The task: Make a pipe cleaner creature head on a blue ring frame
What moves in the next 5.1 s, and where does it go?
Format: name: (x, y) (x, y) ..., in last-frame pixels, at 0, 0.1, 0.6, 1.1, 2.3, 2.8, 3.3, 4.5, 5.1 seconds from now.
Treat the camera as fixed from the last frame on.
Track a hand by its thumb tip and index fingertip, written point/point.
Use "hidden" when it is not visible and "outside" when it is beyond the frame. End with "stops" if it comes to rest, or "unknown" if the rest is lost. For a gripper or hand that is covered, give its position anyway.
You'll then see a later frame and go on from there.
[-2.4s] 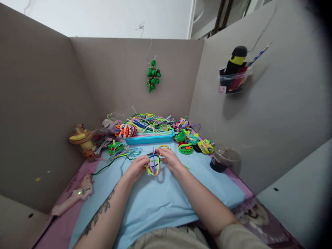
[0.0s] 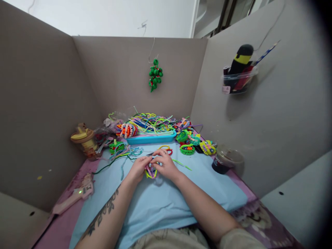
multicolored pipe cleaner frame: (151, 171) (150, 171) (148, 161) (151, 162) (153, 161) (153, 161) (149, 156) (149, 155) (152, 157)
left hand: (153, 158)/(152, 163) (153, 158)/(151, 164) (145, 154)/(145, 157) (148, 156)/(149, 157) (148, 156)/(149, 157) (148, 156)/(147, 157) (145, 155)/(144, 155) (146, 156)/(147, 153) (146, 155)/(148, 154)
right hand: (153, 164)/(150, 164) (152, 164)/(150, 165) (157, 154)/(156, 151) (157, 161)/(155, 153) (159, 154)/(161, 149) (162, 151)/(168, 143) (154, 160)/(153, 156) (157, 157)/(157, 149) (159, 156)/(161, 150)

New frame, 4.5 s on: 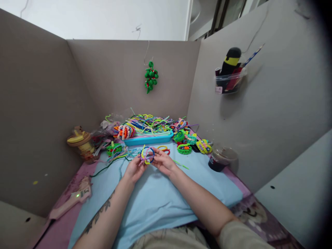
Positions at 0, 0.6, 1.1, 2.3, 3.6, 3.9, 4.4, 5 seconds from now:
left hand: (144, 157)/(144, 154) (144, 156)/(146, 155) (142, 159)/(141, 155) (142, 155)/(144, 157) (150, 163)/(147, 155) (149, 162)/(147, 154) (152, 164)/(151, 157) (150, 161)/(148, 155)
right hand: (154, 158)/(154, 150) (156, 157)/(158, 151) (159, 152)/(162, 148) (154, 158)/(155, 157) (156, 155)/(154, 152) (154, 158)/(154, 153) (155, 158)/(157, 157) (159, 156)/(156, 153)

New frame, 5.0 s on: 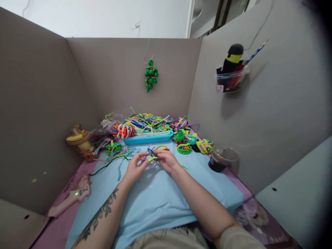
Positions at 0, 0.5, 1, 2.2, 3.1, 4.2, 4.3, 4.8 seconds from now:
left hand: (148, 160)/(147, 155) (146, 158)/(144, 153) (149, 161)/(147, 155) (149, 161)/(149, 155) (145, 157)/(141, 154) stops

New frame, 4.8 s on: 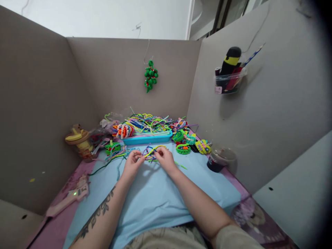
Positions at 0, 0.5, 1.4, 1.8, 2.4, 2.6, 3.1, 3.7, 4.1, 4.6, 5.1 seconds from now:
right hand: (155, 153)/(156, 155) (155, 158)/(154, 158) (154, 158)/(157, 160) (156, 152)/(156, 154) (153, 157)/(155, 149) (154, 156)/(155, 150) (156, 155)/(156, 151) (153, 164)/(149, 160) (152, 163)/(148, 155) (152, 156)/(154, 150) (153, 157)/(154, 148)

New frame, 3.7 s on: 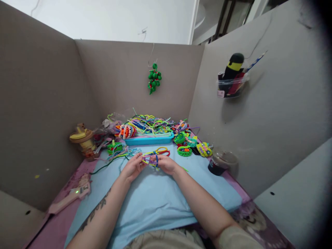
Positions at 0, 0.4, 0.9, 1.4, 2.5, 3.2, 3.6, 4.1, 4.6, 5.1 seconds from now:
multicolored pipe cleaner frame: (151, 160) (149, 155) (153, 154) (152, 154) (149, 152) (148, 154) (152, 151) (147, 153) (149, 154) (146, 152)
right hand: (155, 164)/(151, 161) (154, 163)/(151, 155) (155, 157)/(156, 151) (155, 157)/(156, 149) (154, 155)/(156, 158) (151, 159)/(153, 161) (158, 152)/(160, 154) (157, 154)/(156, 151) (156, 157)/(157, 156) (156, 155)/(154, 153)

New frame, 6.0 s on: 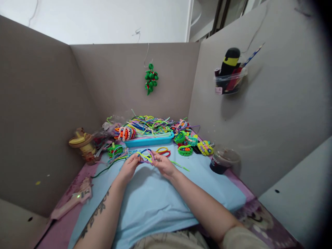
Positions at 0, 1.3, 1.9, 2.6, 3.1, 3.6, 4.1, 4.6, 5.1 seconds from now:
multicolored pipe cleaner frame: (147, 156) (147, 157) (145, 154) (147, 157) (150, 163) (153, 170) (150, 164) (150, 172) (151, 171)
left hand: (140, 156)/(141, 161) (141, 158)/(144, 158) (140, 157)/(140, 157) (141, 157)/(142, 152) (145, 160)/(146, 159) (149, 164)/(150, 165) (145, 160)/(146, 160) (150, 162)/(149, 165) (150, 162)/(150, 161)
right hand: (152, 162)/(152, 164) (150, 165)/(150, 164) (155, 154)/(155, 155) (150, 164)/(152, 157) (156, 154)/(156, 155) (152, 161)/(154, 163) (153, 157)/(153, 158) (149, 165)/(153, 165) (152, 163)/(153, 164)

